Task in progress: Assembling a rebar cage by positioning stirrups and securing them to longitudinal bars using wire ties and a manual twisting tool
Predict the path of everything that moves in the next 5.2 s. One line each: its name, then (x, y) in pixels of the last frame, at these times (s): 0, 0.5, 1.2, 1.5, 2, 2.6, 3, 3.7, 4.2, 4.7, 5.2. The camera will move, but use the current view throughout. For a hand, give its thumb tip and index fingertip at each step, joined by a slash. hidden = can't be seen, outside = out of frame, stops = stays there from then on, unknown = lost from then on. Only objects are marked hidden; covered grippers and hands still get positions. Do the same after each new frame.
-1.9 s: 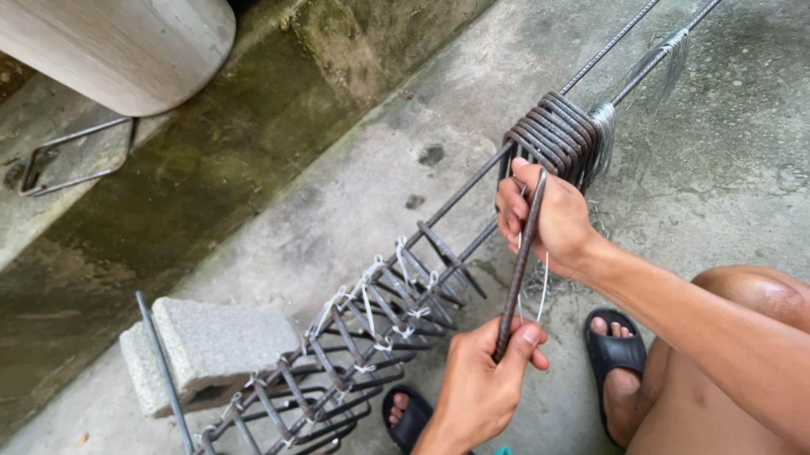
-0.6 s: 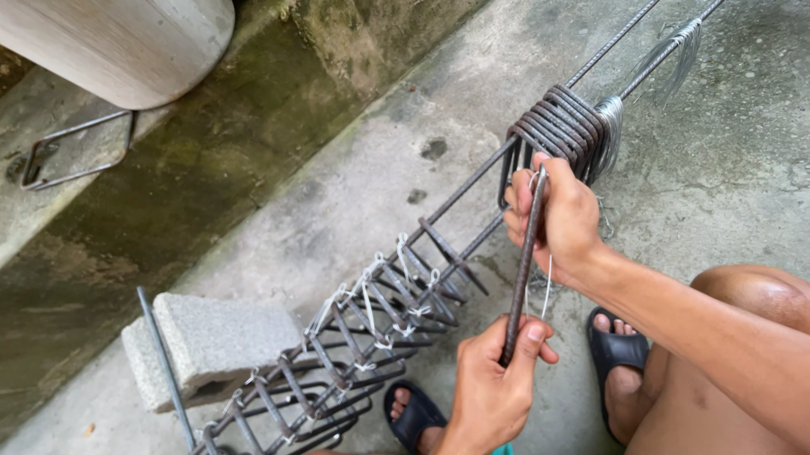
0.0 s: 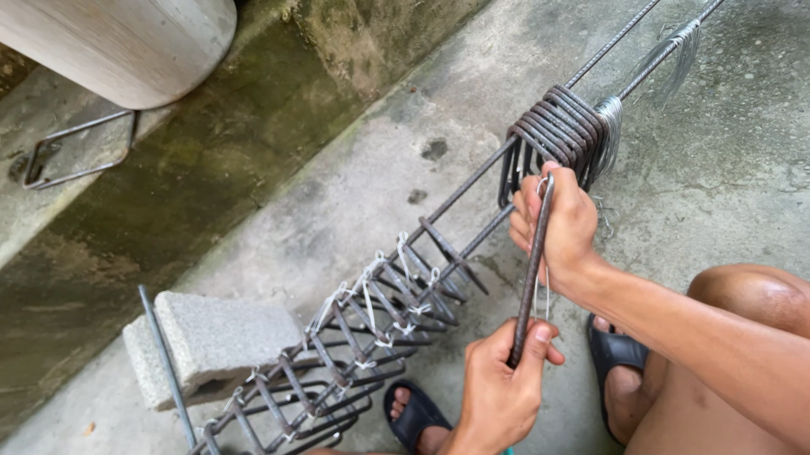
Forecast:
bent rebar twisting hook: (532, 272) (471, 251) (489, 257) (491, 257) (475, 256) (486, 255) (496, 256) (495, 256) (476, 256) (466, 255) (465, 253)
folded silver tie wire: (543, 265) (504, 228) (515, 231) (516, 231) (498, 230) (520, 231) (526, 234) (523, 233) (505, 226) (493, 224) (490, 223)
left hand: (545, 328)/(556, 339) (500, 309)/(517, 319) (517, 317)/(534, 329) (517, 316)/(535, 328) (497, 307)/(513, 319) (509, 317)/(524, 335) (515, 321)/(531, 338) (517, 321)/(532, 336) (500, 315)/(515, 329) (490, 313)/(507, 329) (491, 312)/(508, 325)
right hand: (543, 169)/(542, 213) (522, 168)/(482, 173) (527, 180)/(499, 181) (524, 181)/(500, 180) (490, 194)/(480, 176) (546, 187)/(506, 178) (549, 175)/(522, 169) (539, 172)/(518, 172) (510, 214)/(490, 204) (502, 276)/(481, 266) (489, 272)/(485, 269)

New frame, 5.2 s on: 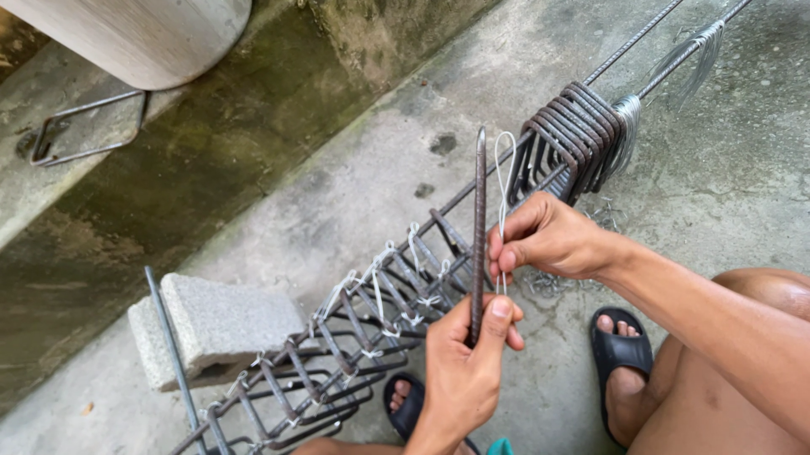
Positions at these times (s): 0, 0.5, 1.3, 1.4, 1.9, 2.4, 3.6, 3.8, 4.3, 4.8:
bent rebar twisting hook: (478, 244) (481, 243) (477, 244) (472, 243) (463, 244) (432, 239) (416, 237) (428, 237) (472, 331) (457, 315)
folded silver tie wire: (504, 215) (508, 214) (499, 228) (497, 227) (495, 231) (475, 255) (459, 237) (465, 234) (531, 181) (536, 179)
left hand: (503, 303)/(519, 317) (502, 299)/(518, 318) (498, 297)/(509, 321) (493, 298)/(504, 321) (485, 297)/(489, 324) (457, 289)/(462, 314) (438, 274)/(459, 278) (448, 271)/(463, 300) (462, 360)/(442, 378) (455, 334)/(437, 358)
right hand: (500, 264)/(496, 261) (521, 184)/(496, 173) (492, 195)/(483, 187) (488, 198)/(480, 194) (490, 197)/(478, 195) (478, 223)/(470, 227) (454, 281)/(440, 265) (464, 271)/(454, 266) (529, 167)/(524, 163) (538, 164)/(533, 161)

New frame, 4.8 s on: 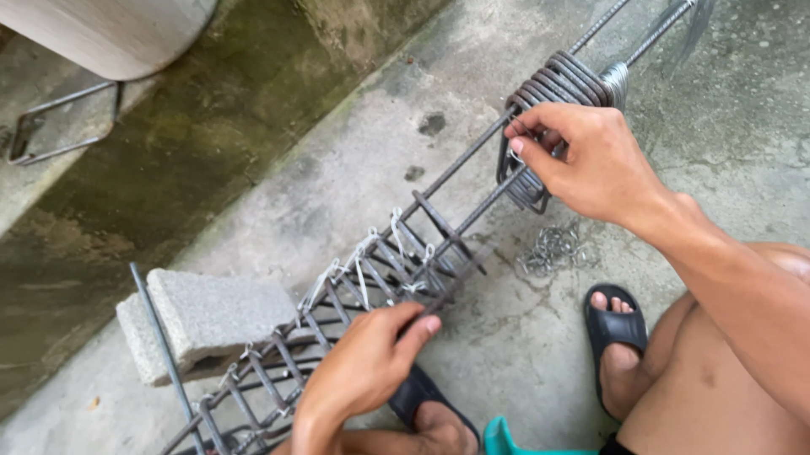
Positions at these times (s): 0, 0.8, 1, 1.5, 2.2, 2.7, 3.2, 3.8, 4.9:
bent rebar twisting hook: (439, 301) (409, 248) (418, 221) (421, 250) (468, 287) (428, 241) (415, 251) (415, 220) (378, 268)
folded silver tie wire: (516, 158) (517, 158) (515, 163) (512, 163) (512, 159) (511, 158) (511, 176) (495, 216) (460, 237)
left hand: (437, 321)/(421, 345) (395, 285)/(390, 291) (402, 273)/(395, 262) (407, 282)/(398, 292) (447, 316)/(444, 331) (410, 281)/(406, 266) (396, 283)/(389, 295) (407, 277)/(397, 251) (371, 320)/(371, 299)
right hand: (517, 142)/(512, 138) (518, 142)/(514, 140) (516, 150)/(511, 144) (513, 150)/(510, 145) (514, 146)/(510, 140) (514, 143)/(511, 139) (506, 158)/(504, 158) (492, 205)/(491, 205) (468, 238)/(468, 233)

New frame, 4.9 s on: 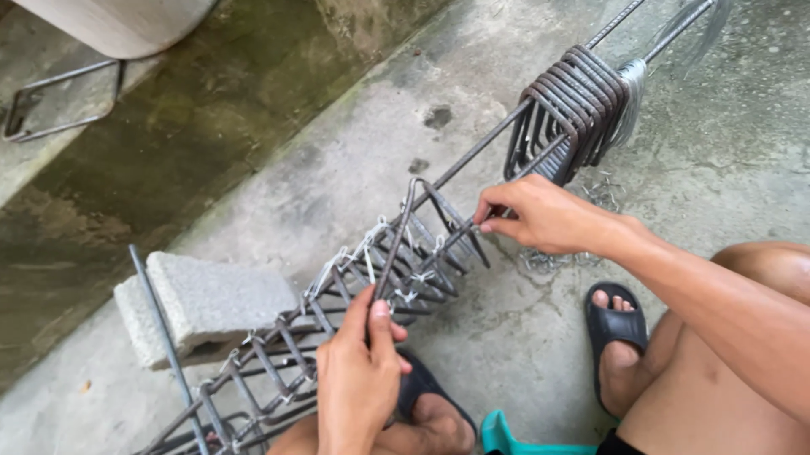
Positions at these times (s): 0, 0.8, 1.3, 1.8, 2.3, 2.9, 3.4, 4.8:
bent rebar twisting hook: (391, 257) (401, 288) (413, 300) (416, 298) (423, 304) (439, 316) (448, 321) (462, 324)
folded silver tie wire: (473, 229) (466, 229) (461, 228) (455, 225) (458, 227) (448, 230) stops
left hand: (383, 309)/(382, 288) (380, 328)/(390, 312) (399, 343)/(414, 319) (405, 347)/(416, 321) (416, 352)/(427, 327) (442, 367)/(446, 336) (459, 371)/(455, 339) (477, 377)/(463, 349)
right hand: (482, 229)/(481, 224) (487, 236)/(486, 233) (481, 230)/(477, 223) (476, 228)/(460, 225) (485, 235)/(468, 236) (466, 226)/(455, 224) (452, 216)/(451, 214) (432, 215)/(435, 216)

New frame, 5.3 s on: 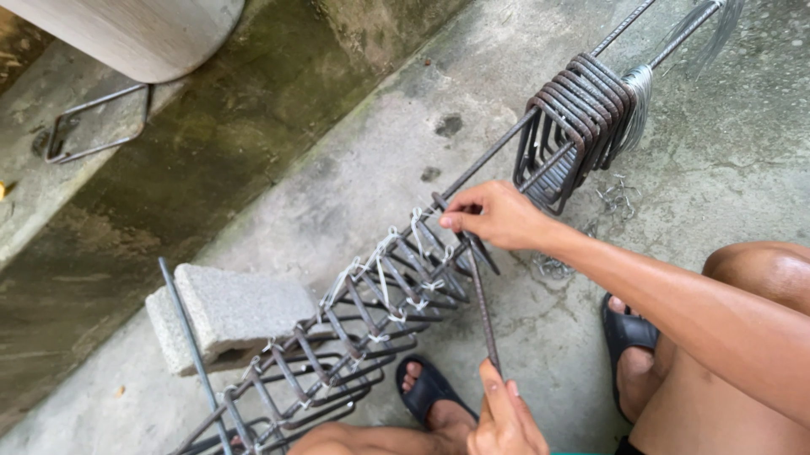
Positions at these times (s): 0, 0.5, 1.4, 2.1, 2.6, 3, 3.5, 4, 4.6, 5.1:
bent rebar twisting hook: (487, 329) (456, 325) (401, 307) (393, 266) (357, 229) (354, 254) (382, 248) (471, 275) (545, 227) (513, 235)
folded silver tie wire: (461, 241) (461, 240) (462, 239) hidden hidden (471, 239) (479, 239) hidden hidden hidden
left hand: (509, 386)/(486, 359) (468, 357)/(487, 341) (451, 404)/(434, 306) (399, 287)/(417, 239) (402, 252)/(387, 254) (355, 207)/(368, 206) (302, 226)/(344, 151) (451, 285)/(458, 221) (565, 275)/(556, 208) (551, 279)/(527, 225)
right hand: (441, 220)/(449, 225) (448, 224)/(449, 236) (445, 224)/(455, 234) (451, 224)/(458, 232) (475, 217)/(461, 207) (489, 253)/(447, 240) (461, 261)/(445, 234) (467, 257)/(448, 237) (483, 246)/(452, 218) (437, 251)/(411, 232)

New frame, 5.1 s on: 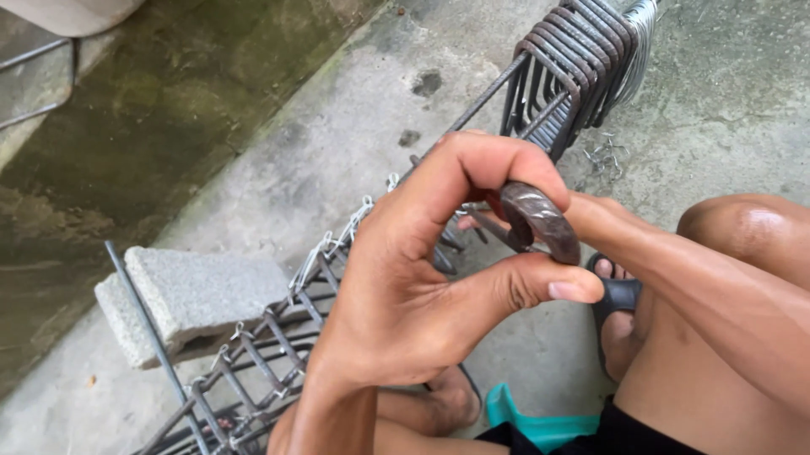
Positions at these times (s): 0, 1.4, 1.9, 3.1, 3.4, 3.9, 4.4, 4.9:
bent rebar twisting hook: (532, 217) (433, 161) (383, 147) (380, 125) (361, 119) (320, 106) (301, 108) (300, 111)
left hand: (585, 277)/(550, 204) (512, 170)/(421, 157) (423, 143)/(350, 162) (373, 95)/(302, 118) (347, 93)/(281, 114) (262, 79)/(236, 115) (220, 74)/(215, 115) (215, 78)/(207, 115)
right hand: (424, 230)/(393, 209) (449, 221)/(431, 214) (445, 199)/(443, 194) (436, 233)/(456, 182) (439, 241)/(455, 190) (449, 242)/(471, 203) (452, 234)/(469, 199) (455, 227)/(465, 195)

